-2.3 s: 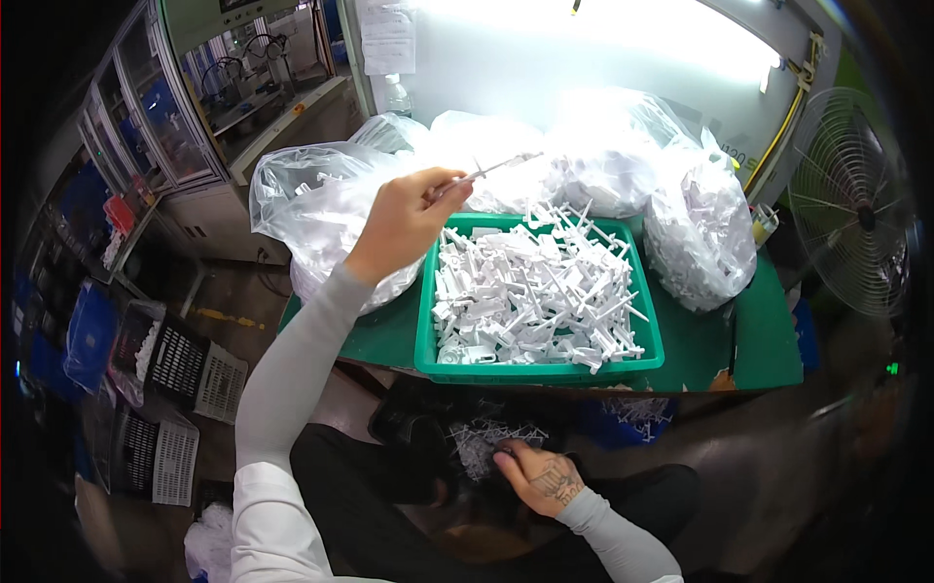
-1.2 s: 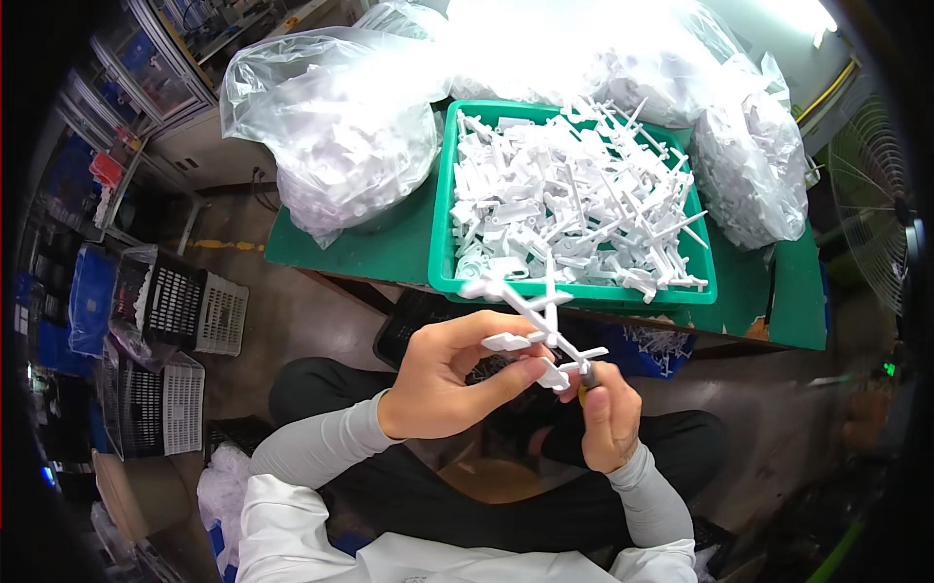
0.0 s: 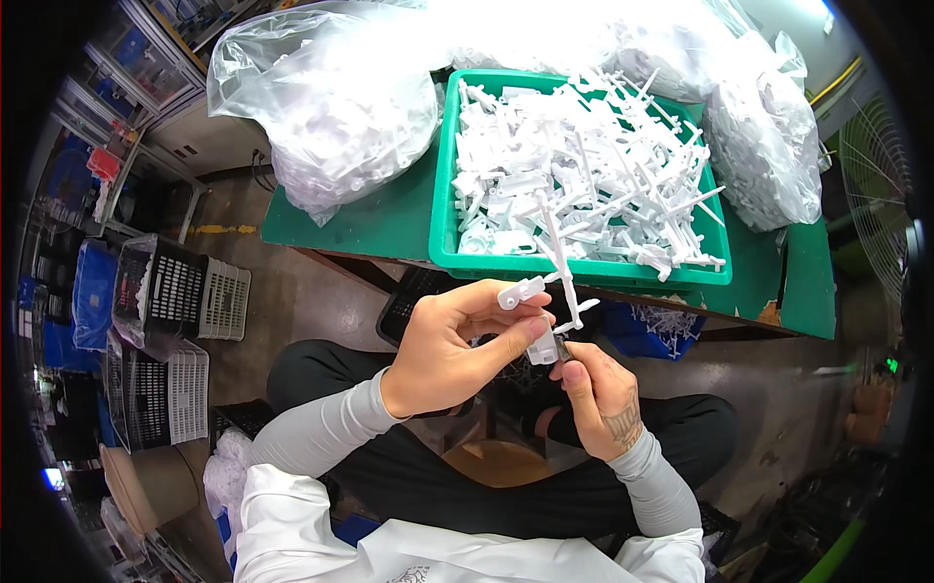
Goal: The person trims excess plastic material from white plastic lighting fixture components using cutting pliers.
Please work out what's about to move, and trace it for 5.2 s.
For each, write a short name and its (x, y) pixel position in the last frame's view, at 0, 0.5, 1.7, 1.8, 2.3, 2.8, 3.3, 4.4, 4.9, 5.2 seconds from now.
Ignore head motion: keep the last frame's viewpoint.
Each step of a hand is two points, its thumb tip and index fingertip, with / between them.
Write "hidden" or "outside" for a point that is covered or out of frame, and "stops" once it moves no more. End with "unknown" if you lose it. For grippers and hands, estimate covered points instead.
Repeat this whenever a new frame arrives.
yellow-handled cutting pliers: (562, 351) (562, 352) (570, 346) (567, 343) hidden hidden hidden (633, 343) (670, 345) (592, 353)
white plastic sprue with parts: (560, 280) (564, 282) (586, 310) (585, 305) hidden hidden hidden hidden hidden hidden
white plastic sprue with parts: hidden hidden hidden hidden hidden hidden hidden (543, 341) (611, 319) (588, 256)
left hand: (533, 333)/(540, 302) (536, 333)/(541, 302) (542, 329)/(557, 326) (540, 327)/(555, 323) outside (504, 15)/(500, 8) (648, 185)/(652, 174) (528, 336)/(560, 314) (558, 367)/(554, 302) (531, 329)/(523, 275)
right hand: (565, 366)/(562, 354) (564, 366)/(562, 357) (564, 361)/(576, 327) (563, 360)/(573, 331) (537, 398)/(545, 361) (522, 397)/(525, 365) (517, 401)/(521, 376) (576, 376)/(597, 338) (607, 356)/(634, 336) (595, 366)/(580, 336)

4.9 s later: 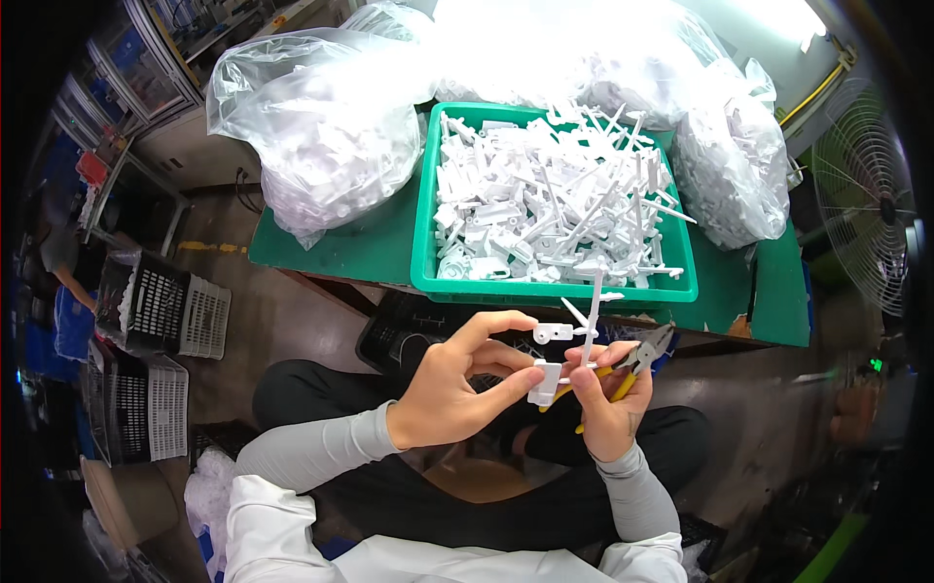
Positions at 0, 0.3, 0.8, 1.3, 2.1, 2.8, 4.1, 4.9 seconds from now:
yellow-handled cutting pliers: (638, 360) (563, 370) (548, 370) (531, 379) (544, 362) (514, 390) hidden (617, 301)
white plastic sprue with parts: (581, 338) (557, 280) (558, 291) (527, 301) (549, 327) (508, 359) hidden hidden
white plastic sprue with parts: hidden hidden hidden hidden hidden hidden (592, 100) (510, 287)
left hand: (531, 384)/(527, 323) (505, 348)/(497, 299) (514, 358)/(512, 326) (501, 322)/(496, 317) (517, 355)/(520, 357) (389, 204)/(391, 210) (553, 60)/(553, 61) (516, 302)/(505, 236)
right hand: (578, 372)/(603, 353) (567, 382)/(552, 355) (545, 380)/(540, 362) (533, 389)/(523, 371) (544, 380)/(545, 346) (521, 399)/(523, 377) (493, 417)/(500, 395) (548, 335)/(580, 298)

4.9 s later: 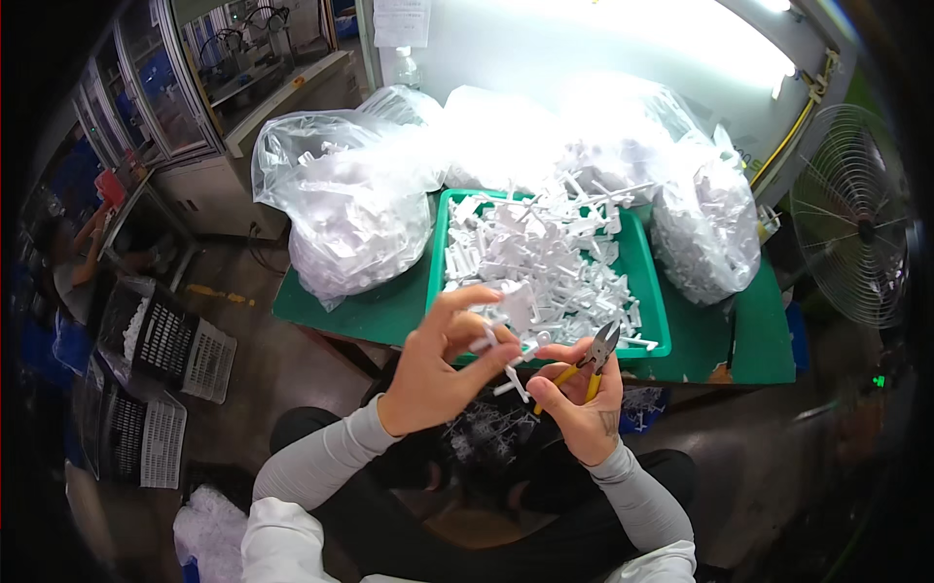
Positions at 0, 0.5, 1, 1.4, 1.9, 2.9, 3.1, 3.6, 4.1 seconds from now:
yellow-handled cutting pliers: (595, 359) (569, 412) (625, 446) (533, 407) (533, 405) (537, 402) (537, 405) (532, 400) hidden
white plastic sprue with parts: (505, 350) (561, 361) (469, 312) (533, 334) (537, 335) (545, 370) (544, 374) (540, 372) hidden
left hand: (510, 362)/(501, 308) (501, 416)/(529, 397) (472, 340)/(468, 309) (507, 387)/(508, 367) (509, 393)/(510, 371) (511, 392)/(518, 390) (510, 395)/(518, 395) (507, 390)/(510, 392) (326, 87)/(322, 87)
right hand: (537, 390)/(564, 358) (570, 397)/(575, 377) (610, 456)/(614, 408) (535, 415)/(531, 397) (535, 413)/(531, 399) (541, 411)/(544, 376) (541, 413)/(541, 384) (536, 414)/(536, 391) (508, 455)/(513, 432)

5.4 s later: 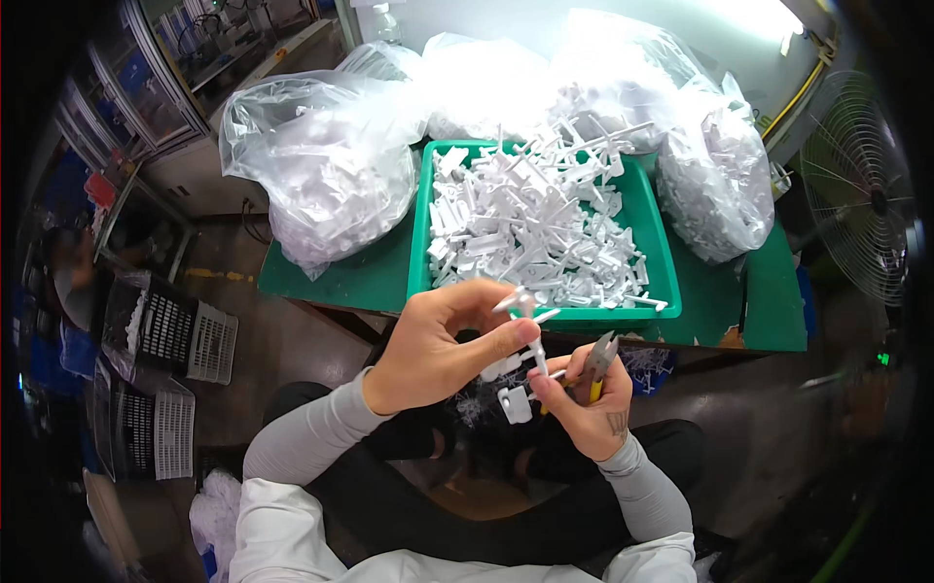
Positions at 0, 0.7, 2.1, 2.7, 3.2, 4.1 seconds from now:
yellow-handled cutting pliers: (597, 366) (532, 377) (528, 379) (538, 388) (535, 378) (533, 375)
white plastic sprue with parts: (531, 347) (528, 305) (528, 310) (518, 327) (545, 343) (546, 346)
left hand: (524, 342)/(521, 309) (504, 371)/(509, 343) (507, 369)/(509, 347) (475, 343)/(484, 354) (498, 370)/(507, 376) (499, 367)/(502, 375)
right hand: (541, 387)/(574, 369) (528, 389)/(525, 368) (526, 388)/(525, 376) (534, 399)/(530, 372) (533, 391)/(541, 354) (531, 388)/(537, 356)

